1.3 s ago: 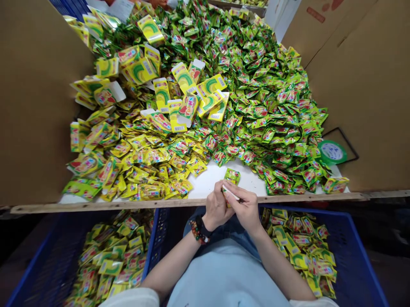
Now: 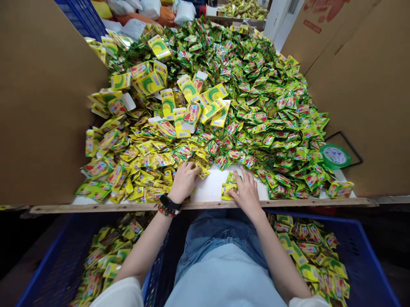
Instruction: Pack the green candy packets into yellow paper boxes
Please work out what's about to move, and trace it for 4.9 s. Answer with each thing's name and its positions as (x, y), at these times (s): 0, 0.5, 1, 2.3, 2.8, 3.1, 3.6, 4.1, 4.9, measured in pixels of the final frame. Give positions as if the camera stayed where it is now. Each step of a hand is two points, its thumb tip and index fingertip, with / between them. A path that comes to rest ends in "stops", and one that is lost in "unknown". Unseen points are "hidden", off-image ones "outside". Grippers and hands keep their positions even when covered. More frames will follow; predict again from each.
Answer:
yellow paper box with watermelon print: (192, 116) (192, 116) (192, 116) (230, 187) (230, 193) (235, 197) (229, 198) (227, 199) (234, 206)
small bunch of green candy packets: (229, 187) (232, 191) (241, 188) (240, 182) (242, 187) hidden hidden hidden hidden
left hand: (195, 174)/(201, 172) (224, 188)/(227, 189) (198, 148)/(200, 147) (231, 190)/(230, 173) (233, 193)/(230, 180) (238, 199)/(234, 185) (235, 200)/(230, 186) (237, 207)/(229, 191) (235, 204)/(232, 184)
right hand: (229, 189)/(232, 173) (231, 189)/(233, 184) (240, 186)/(242, 182) (246, 188)/(238, 182) (244, 188)/(238, 186) (244, 190)/(234, 186) (235, 196)/(225, 191) (228, 202)/(224, 186) (245, 209)/(237, 195)

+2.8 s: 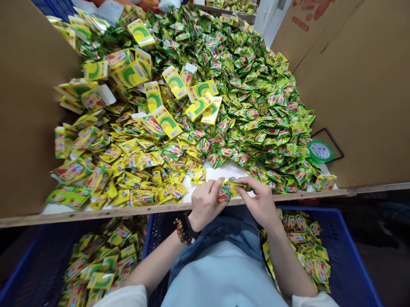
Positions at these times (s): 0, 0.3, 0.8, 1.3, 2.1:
yellow paper box with watermelon print: (224, 193) (229, 198) (223, 199) (221, 200) (228, 207)
left hand: (227, 193)/(224, 179) (232, 198)/(228, 184) (228, 200)/(223, 186) (231, 206)/(223, 191) (228, 204)/(225, 184)
right hand: (238, 187)/(232, 185) (238, 189)/(228, 186) (229, 196)/(218, 191) (222, 202)/(217, 185) (239, 208)/(231, 194)

